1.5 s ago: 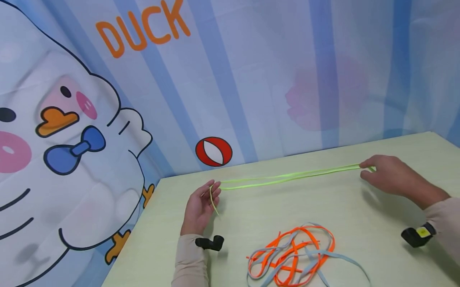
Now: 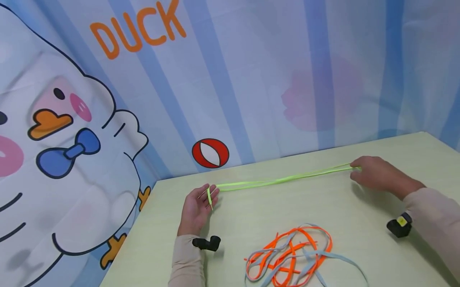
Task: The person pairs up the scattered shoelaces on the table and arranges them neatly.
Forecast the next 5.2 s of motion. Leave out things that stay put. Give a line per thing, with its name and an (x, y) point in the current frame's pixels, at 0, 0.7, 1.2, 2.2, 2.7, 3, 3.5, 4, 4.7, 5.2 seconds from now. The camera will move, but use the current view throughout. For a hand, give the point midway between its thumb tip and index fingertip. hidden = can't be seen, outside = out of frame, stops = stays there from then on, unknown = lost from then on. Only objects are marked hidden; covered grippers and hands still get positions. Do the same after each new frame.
orange shoelace: (293, 242) (293, 242) (293, 242) (293, 242) (293, 242) (293, 242) (293, 242) (293, 242) (293, 242) (298, 233)
left hand: (208, 182) (209, 184) (208, 183) (222, 184) (236, 194) (248, 200) (268, 213) (279, 224) (282, 234) (283, 241)
right hand: (342, 168) (347, 167) (349, 166) (331, 179) (318, 185) (310, 192) (300, 206) (297, 220) (305, 230) (304, 229)

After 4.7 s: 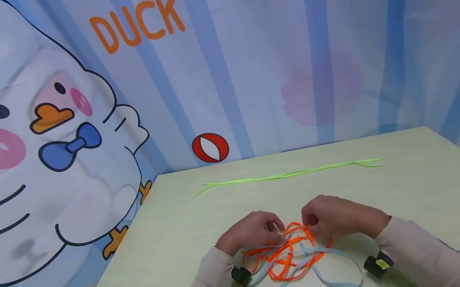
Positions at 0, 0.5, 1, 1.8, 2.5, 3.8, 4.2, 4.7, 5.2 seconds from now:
orange shoelace: (293, 226) (294, 226) (293, 222) (285, 207) (283, 193) (278, 179) (280, 175) stops
left hand: (280, 228) (280, 235) (278, 225) (264, 201) (252, 193) (230, 180) (224, 177) (216, 177) (212, 178)
right hand: (302, 224) (301, 223) (298, 213) (296, 198) (302, 187) (315, 170) (321, 162) (325, 159) (337, 158)

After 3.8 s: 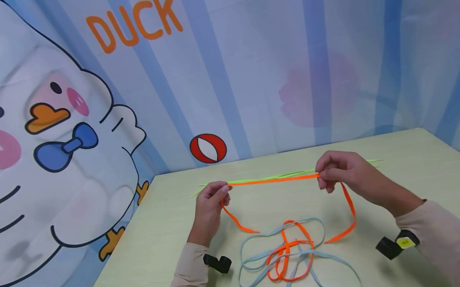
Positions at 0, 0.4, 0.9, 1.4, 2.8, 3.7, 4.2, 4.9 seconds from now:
orange shoelace: (275, 180) (277, 176) (277, 174) (281, 174) (286, 176) (286, 185) (288, 189) (288, 192)
left hand: (228, 181) (222, 178) (213, 178) (210, 179) (207, 182) (201, 189) stops
right hand: (312, 171) (318, 162) (322, 160) (334, 159) (346, 157) (352, 165) (355, 170) (359, 172)

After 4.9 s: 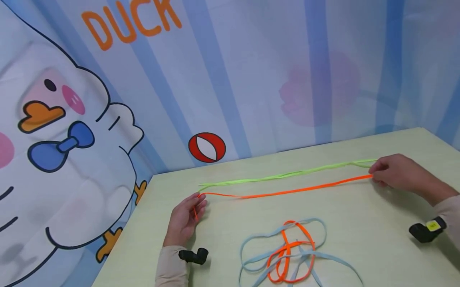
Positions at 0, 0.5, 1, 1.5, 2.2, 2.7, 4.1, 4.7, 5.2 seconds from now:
orange shoelace: (289, 250) (289, 250) (289, 250) (289, 250) (289, 250) (289, 250) (289, 250) (289, 250) (293, 230)
left hand: (200, 190) (194, 190) (186, 189) (183, 188) (204, 187) (221, 190) (276, 219) (282, 227) (280, 229)
right hand: (359, 172) (363, 172) (370, 170) unknown

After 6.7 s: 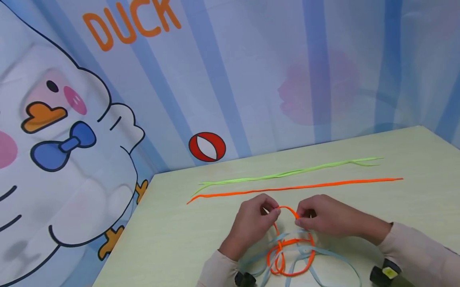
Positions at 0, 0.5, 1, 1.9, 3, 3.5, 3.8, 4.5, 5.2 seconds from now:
orange shoelace: (288, 208) (290, 200) (287, 196) (288, 184) (285, 177) stops
left hand: (275, 205) (276, 205) (262, 200) (247, 194) (233, 189) (230, 188) (227, 185) (218, 179) (203, 180)
right hand: (291, 217) (294, 199) (299, 189) (311, 173) (322, 164) (325, 163) (328, 163) (337, 160) (346, 160)

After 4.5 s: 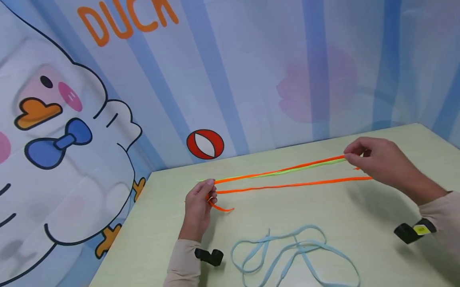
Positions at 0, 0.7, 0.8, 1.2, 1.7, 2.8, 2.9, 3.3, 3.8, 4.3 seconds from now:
orange shoelace: (282, 170) (283, 172) (283, 172) (284, 173) (283, 177) (285, 184) stops
left hand: (216, 177) (201, 178) (200, 178) (199, 178) (198, 180) (203, 187) stops
right hand: (335, 156) (344, 157) (345, 157) (348, 159) (351, 162) (357, 169) (359, 170) (364, 172) stops

